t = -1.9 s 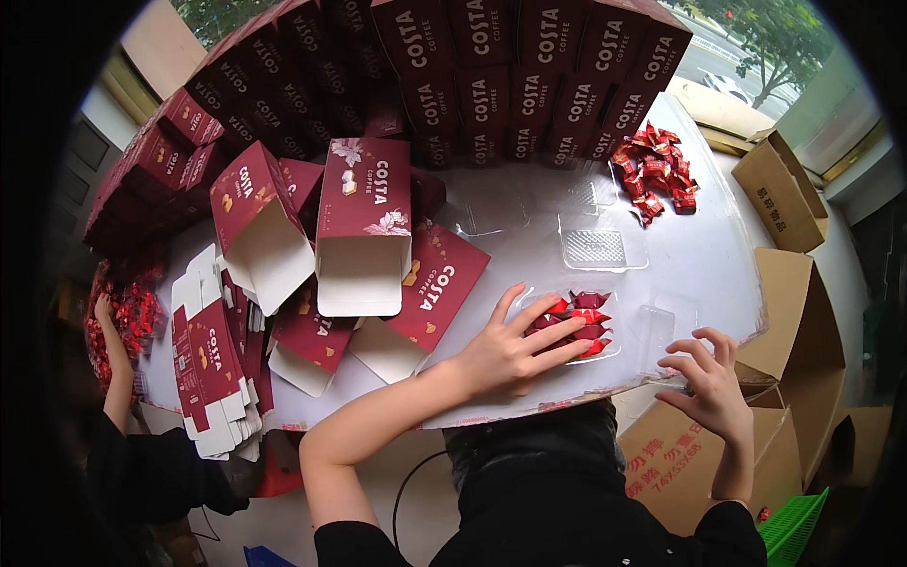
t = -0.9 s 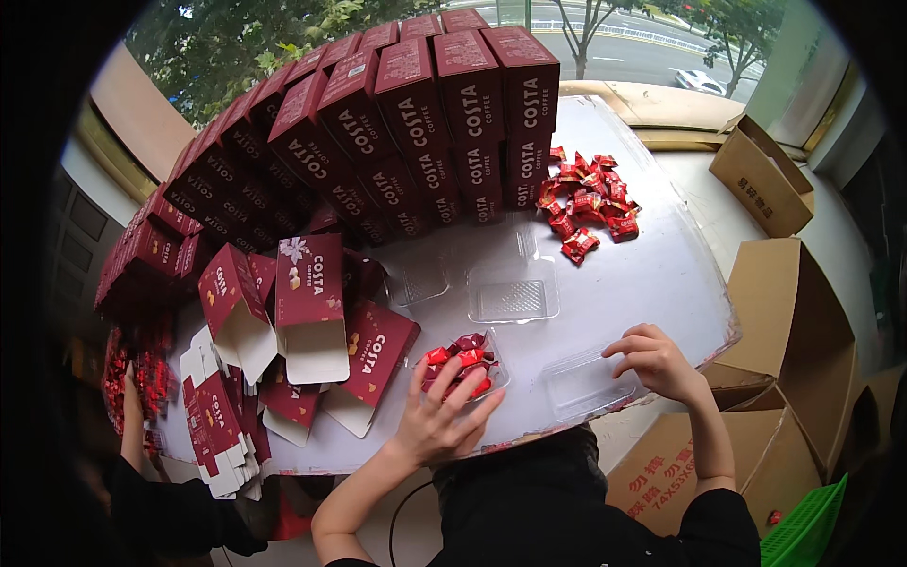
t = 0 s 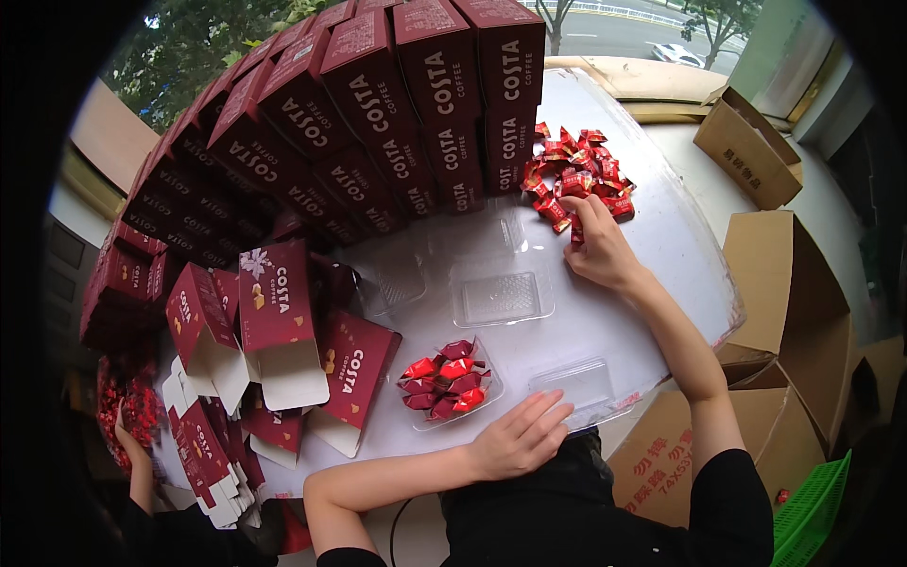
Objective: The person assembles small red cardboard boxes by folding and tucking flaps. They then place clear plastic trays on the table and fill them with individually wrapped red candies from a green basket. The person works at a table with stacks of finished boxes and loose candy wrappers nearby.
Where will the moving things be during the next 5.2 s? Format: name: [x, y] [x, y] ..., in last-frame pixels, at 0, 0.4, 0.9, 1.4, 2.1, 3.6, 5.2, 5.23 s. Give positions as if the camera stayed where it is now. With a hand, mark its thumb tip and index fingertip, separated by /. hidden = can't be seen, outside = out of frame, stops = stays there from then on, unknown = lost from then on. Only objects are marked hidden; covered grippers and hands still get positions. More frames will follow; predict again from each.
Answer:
bunch of red wrapped candies: [577, 227] [576, 223] [585, 414] [578, 403] [571, 410] stops
bunch of red wrapped candies: hidden hidden hidden hidden hidden [601, 369] [564, 378] [563, 377]
right hand: [569, 235]/[566, 201] [560, 223]/[567, 204] [587, 423]/[592, 404] [585, 402]/[570, 376] [610, 343]/[600, 332] [602, 369]/[597, 353] [590, 371]/[583, 368] [590, 368]/[583, 367]

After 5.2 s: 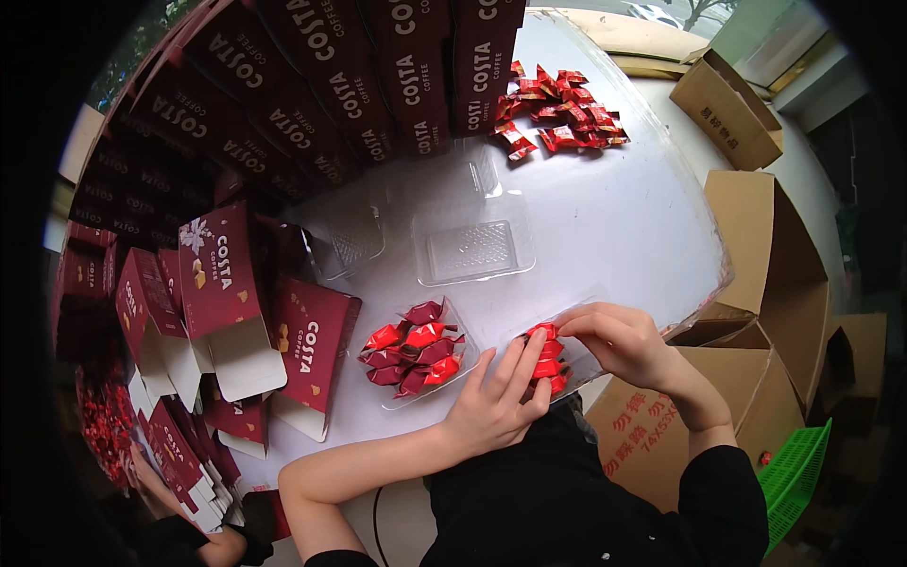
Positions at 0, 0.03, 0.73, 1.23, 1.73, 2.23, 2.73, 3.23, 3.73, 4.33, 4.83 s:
bunch of red wrapped candies: hidden hidden [539, 128] [538, 151] [599, 351] [586, 365] stops
bunch of red wrapped candies: hidden hidden hidden hidden hidden hidden hidden hidden hidden [592, 127] [612, 130]
left hand: [536, 393]/[539, 380] [535, 393]/[539, 380] [530, 393]/[538, 380] [531, 392]/[539, 380] [528, 391]/[535, 380] [530, 394]/[561, 370] [527, 395]/[569, 375] [530, 398]/[578, 374] [568, 394]/[582, 355] [555, 385]/[578, 357] [556, 379]/[577, 355]
right hand: [575, 332]/[567, 330] [574, 329]/[567, 329] [553, 146]/[548, 113] [529, 163]/[537, 146] [617, 360]/[600, 341] [596, 376]/[587, 357] [595, 354]/[578, 330] [603, 362]/[577, 353] [594, 376]/[592, 348] [580, 137]/[598, 124] [599, 160]/[608, 129]

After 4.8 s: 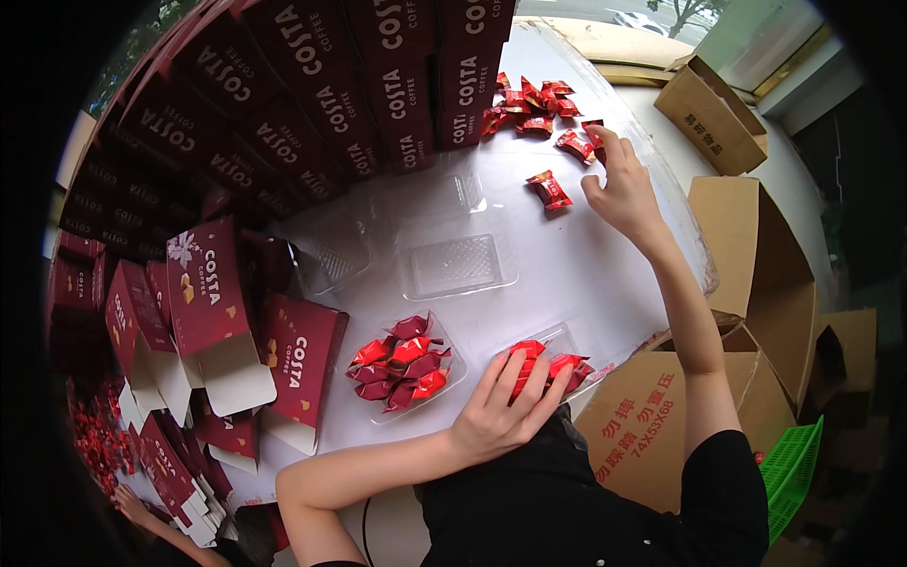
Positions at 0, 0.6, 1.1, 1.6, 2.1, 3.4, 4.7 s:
clear plastic tray: [548, 363] [546, 366] [551, 362] [549, 360] [546, 360] [594, 275] [485, 273]
clear plastic tray: [455, 259] [455, 259] [455, 259] [455, 259] [455, 259] [455, 259] [556, 358]
bunch of red wrapped candies: [595, 142] [587, 252] [579, 331] [594, 305] [561, 338] [616, 258] [500, 241]
left hand: [543, 390]/[564, 365] [539, 388]/[563, 365] [541, 388]/[560, 363] [542, 387]/[557, 362] [543, 389]/[558, 364] [489, 326]/[511, 278] [541, 415]/[562, 395]
right hand: [582, 172]/[592, 140] [596, 268]/[579, 242] [582, 345]/[564, 336] [597, 329]/[582, 297] [582, 342]/[567, 328] [625, 313]/[621, 228] [589, 135]/[603, 135]

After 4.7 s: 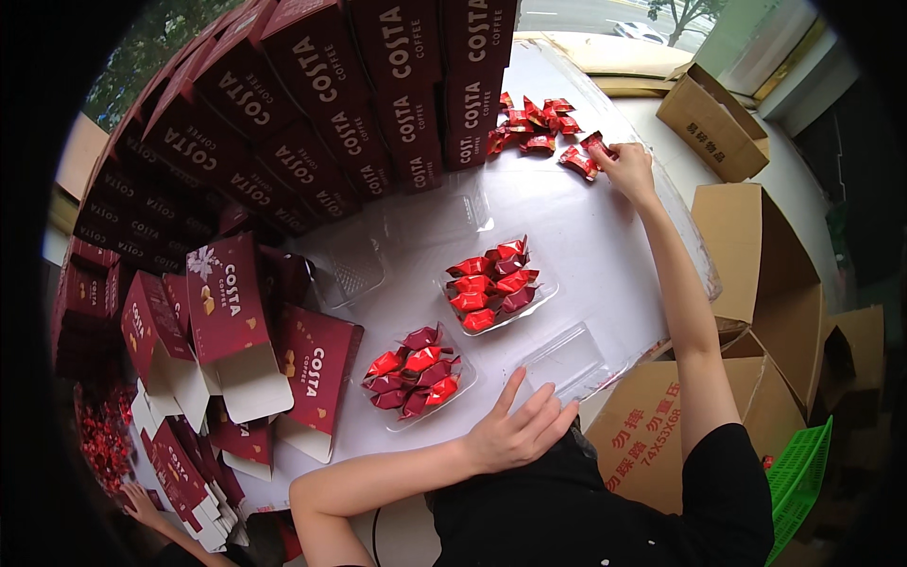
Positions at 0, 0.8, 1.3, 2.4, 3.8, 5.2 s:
bunch of red wrapped candies: [587, 156] [591, 177] [575, 386] [566, 392] [566, 390] [568, 398]
bunch of red wrapped candies: hidden hidden hidden [542, 116] [575, 350] [550, 362]
left hand: [550, 423]/[571, 403] [547, 413]/[570, 409] [562, 413]/[563, 382] [555, 413]/[562, 396] [551, 410]/[558, 394] [558, 412]/[564, 380]
right hand: [593, 151]/[607, 150] [582, 195]/[583, 173] [588, 389]/[565, 370] [587, 164]/[592, 151] [587, 372]/[563, 352] [572, 371]/[556, 352]

